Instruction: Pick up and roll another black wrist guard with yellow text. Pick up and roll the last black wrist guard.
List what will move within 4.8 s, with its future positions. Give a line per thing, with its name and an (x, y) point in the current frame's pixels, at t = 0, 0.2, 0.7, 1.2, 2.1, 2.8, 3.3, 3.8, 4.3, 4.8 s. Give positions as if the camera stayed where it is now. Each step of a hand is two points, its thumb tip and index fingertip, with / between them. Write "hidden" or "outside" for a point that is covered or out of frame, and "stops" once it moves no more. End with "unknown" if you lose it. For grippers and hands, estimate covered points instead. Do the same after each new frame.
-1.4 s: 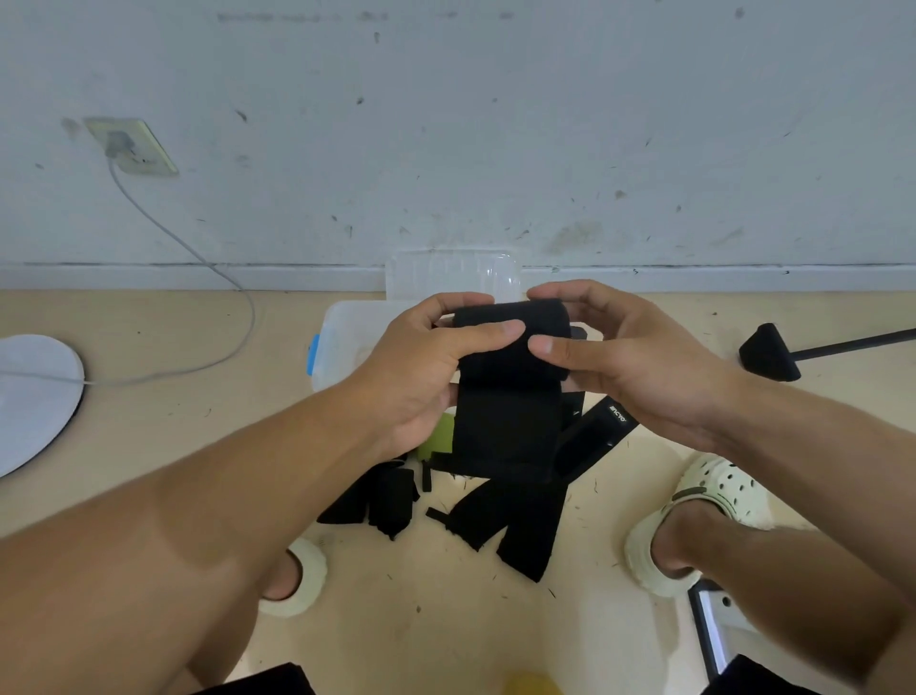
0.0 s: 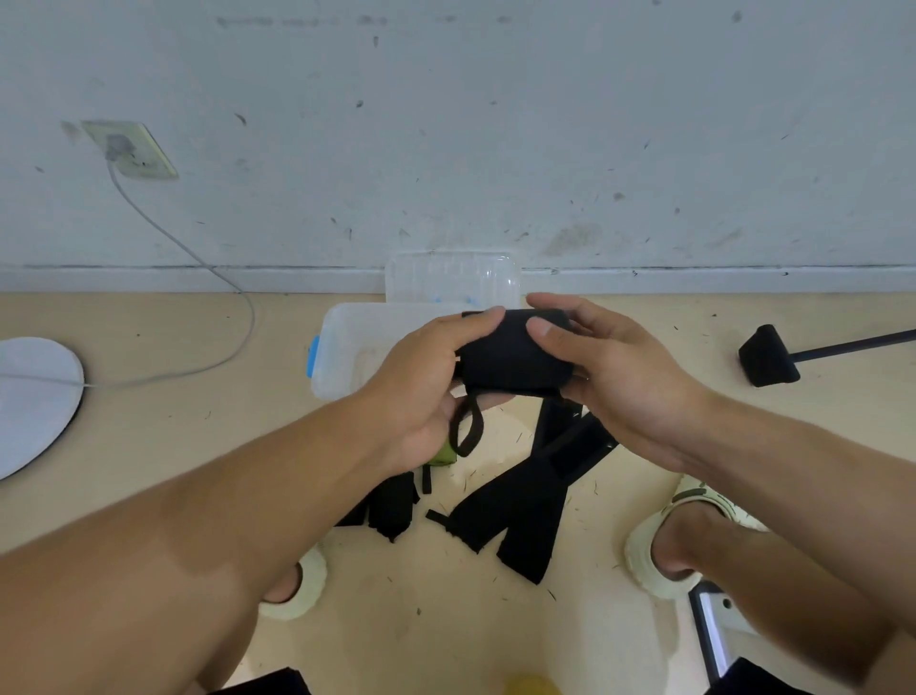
black wrist guard with thumb loop: (515, 353) (518, 383) (495, 368) (477, 324) (452, 465) (434, 491) stops
pair of black wrist guards with logos: (541, 480) (541, 480) (541, 480) (541, 480) (541, 480) (541, 480) (541, 480) (541, 480) (555, 460) (545, 441)
left hand: (503, 319)/(505, 324) (495, 344)/(508, 349) (488, 349)/(485, 333) (464, 320)/(450, 298) (418, 500)/(412, 478) (401, 568)/(387, 505) (423, 536)/(427, 486) (429, 553)/(442, 496) (444, 529)/(447, 500) (477, 473)/(473, 450)
right hand: (532, 327)/(525, 302) (519, 354)/(533, 298) (507, 365)/(521, 327) (480, 325)/(476, 324) (434, 472)/(454, 456) (426, 482)/(449, 478) (470, 491)/(476, 471) (491, 517)/(494, 507) (540, 489)/(591, 490) (541, 464)/(555, 459)

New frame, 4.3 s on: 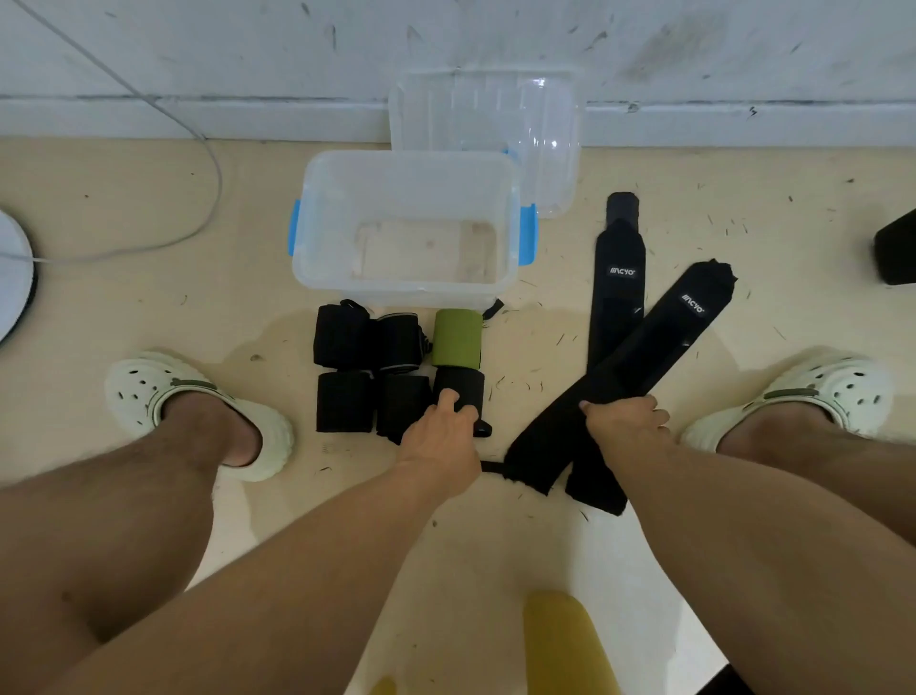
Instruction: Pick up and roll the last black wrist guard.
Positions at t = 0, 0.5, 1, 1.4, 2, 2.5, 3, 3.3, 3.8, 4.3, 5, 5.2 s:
left hand: (464, 449)/(468, 413) (509, 391)/(504, 360) (641, 329)/(540, 280) (703, 378)/(470, 83) (588, 156)/(509, 56) (621, 144)/(516, 0) (656, 125)/(552, 73) (594, 83)/(626, 66) (661, 96)/(695, 120) (666, 152)/(679, 157) (643, 44)/outside (668, 23)/outside
right hand: (581, 402)/(643, 406) (591, 379)/(609, 372) (708, 610)/(713, 541) (803, 132)/(686, 266) (653, 198)/(623, 124) (687, 173)/(740, 94) (723, 147)/(732, 117) (727, 124)/(721, 161) (894, 7)/outside (814, 16)/(746, 63) (819, 61)/(792, 74) (705, 151)/(686, 189)

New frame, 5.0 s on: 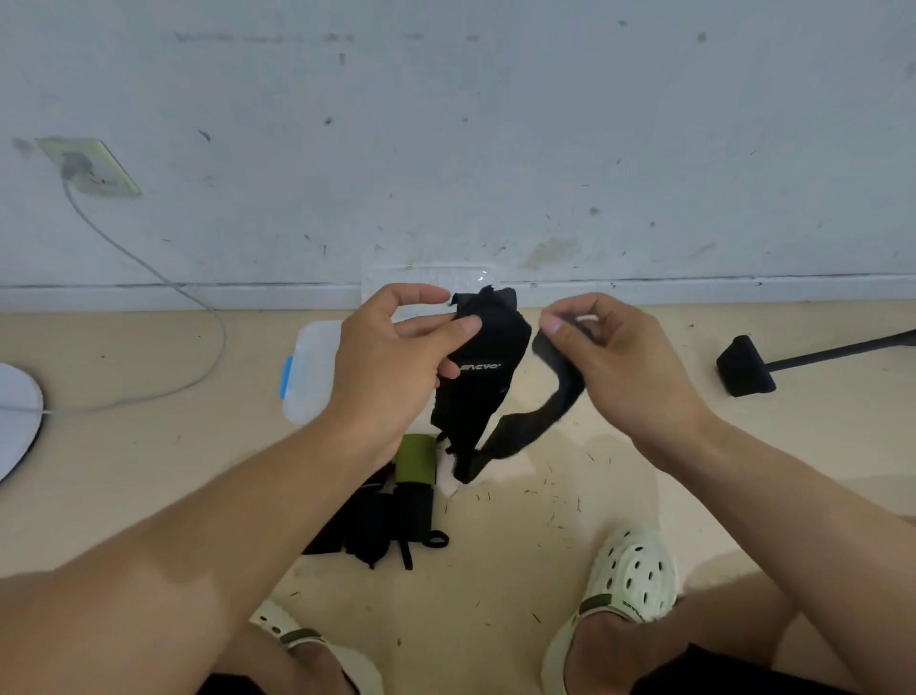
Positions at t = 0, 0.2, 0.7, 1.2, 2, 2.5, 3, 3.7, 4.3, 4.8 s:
pair of black wrist guards with logos: (484, 380) (491, 382) (481, 382) (468, 387) (518, 376) (488, 397) (479, 381) (502, 391) (509, 398) (497, 408)
left hand: (473, 315)/(447, 296) (478, 311)/(452, 293) (454, 321)/(460, 323) (443, 301)/(413, 287) (507, 359)/(438, 284) (474, 339)/(427, 304) (454, 332)/(383, 298) (475, 346)/(434, 287) (499, 352)/(432, 279) (492, 334)/(437, 282)
right hand: (547, 317)/(541, 320) (513, 350)/(510, 366) (530, 322)/(516, 320) (489, 375)/(505, 400) (546, 309)/(523, 330) (531, 342)/(498, 340) (502, 391)/(500, 384) (518, 349)/(524, 342) (522, 338)/(556, 334) (518, 350)/(526, 390)

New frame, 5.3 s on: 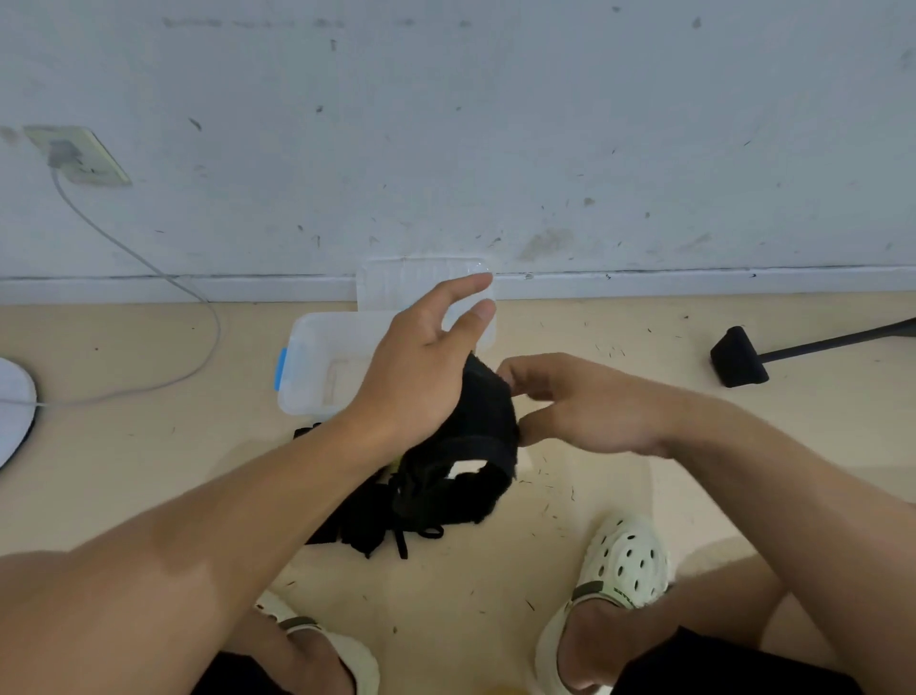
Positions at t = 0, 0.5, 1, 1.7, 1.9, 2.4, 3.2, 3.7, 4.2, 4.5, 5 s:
pair of black wrist guards with logos: (475, 423) (533, 385) (501, 359) (493, 358) (502, 353) (504, 375) (519, 394) (502, 393) (506, 394) (511, 398) (500, 380)
left hand: (483, 298)/(496, 270) (496, 301)/(495, 292) (478, 312)/(488, 316) (483, 317)/(500, 310) (478, 329)/(506, 312) (491, 336)/(513, 328) (505, 361)/(531, 356) (491, 341)/(508, 336) (499, 363)/(498, 338) (506, 333)/(531, 357) (499, 342)/(495, 316)
right hand: (519, 440)/(491, 420) (524, 338)/(513, 342) (526, 375)/(515, 364) (523, 320)/(519, 320) (525, 311)/(531, 323) (505, 339)/(530, 345) (516, 350)/(518, 334) (524, 345)/(510, 335) (514, 372)/(513, 345) (511, 368)/(521, 351) (514, 362)/(499, 314)

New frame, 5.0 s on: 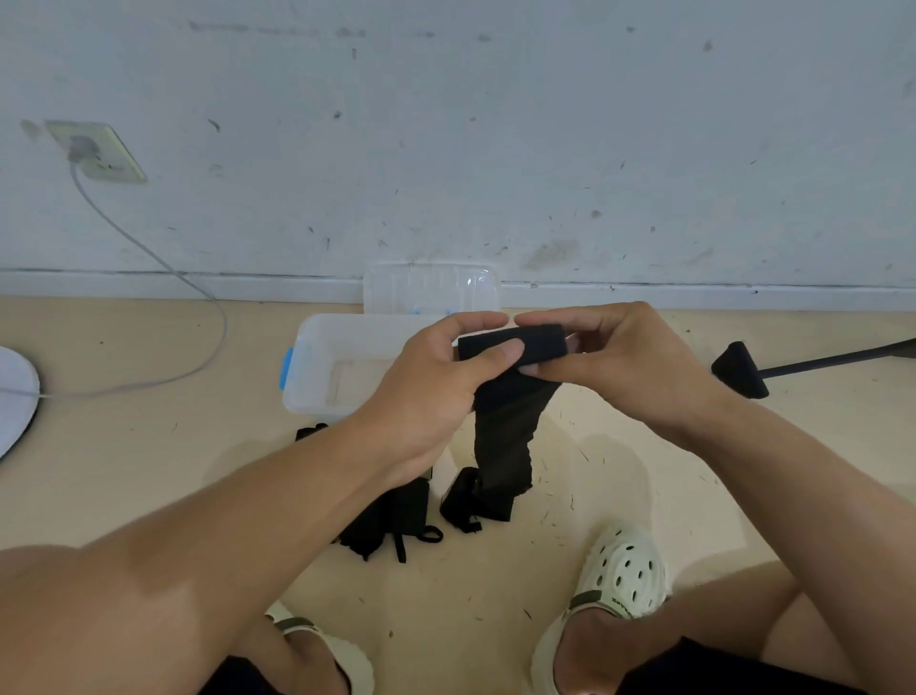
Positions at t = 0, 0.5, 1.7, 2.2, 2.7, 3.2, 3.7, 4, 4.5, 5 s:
pair of black wrist guards with logos: (511, 384) (505, 385) (506, 391) (505, 394) (501, 384) (508, 387) (503, 386) (501, 378) (497, 404) (497, 386)
left hand: (511, 347)/(508, 322) (509, 350)/(505, 331) (512, 355)/(509, 339) (510, 339)/(513, 348) (506, 352)/(499, 330) (506, 330)/(514, 337) (492, 349)/(497, 327) (494, 353)/(496, 318) (496, 380)/(499, 340) (497, 326)/(503, 335)
right hand: (527, 367)/(513, 320) (531, 351)/(517, 340) (526, 369)/(522, 346) (522, 371)/(524, 342) (526, 348)/(516, 319) (526, 360)/(533, 335) (524, 363)/(526, 323) (536, 341)/(530, 319) (516, 376)/(515, 339) (526, 363)/(532, 330)

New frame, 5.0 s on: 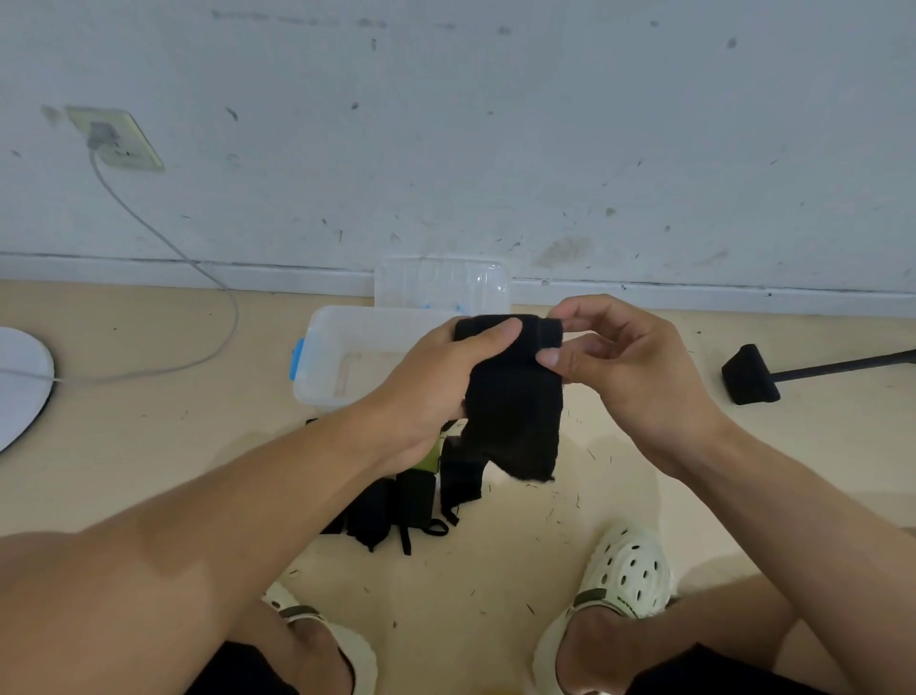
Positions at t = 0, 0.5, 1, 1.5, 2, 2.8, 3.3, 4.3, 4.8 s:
left hand: (514, 320)/(519, 330) (503, 362)/(506, 317) (529, 322)/(515, 325) (512, 336)/(505, 319) (526, 322)/(524, 339) (533, 357)/(514, 318) (532, 343)/(524, 331) (528, 329)/(523, 321) (521, 339)/(513, 319)
right hand: (542, 358)/(550, 325) (538, 349)/(513, 336) (541, 357)/(531, 300) (530, 347)/(514, 309) (548, 370)/(539, 336) (543, 372)/(528, 329) (539, 371)/(541, 312) (541, 356)/(535, 305) (536, 383)/(535, 318)

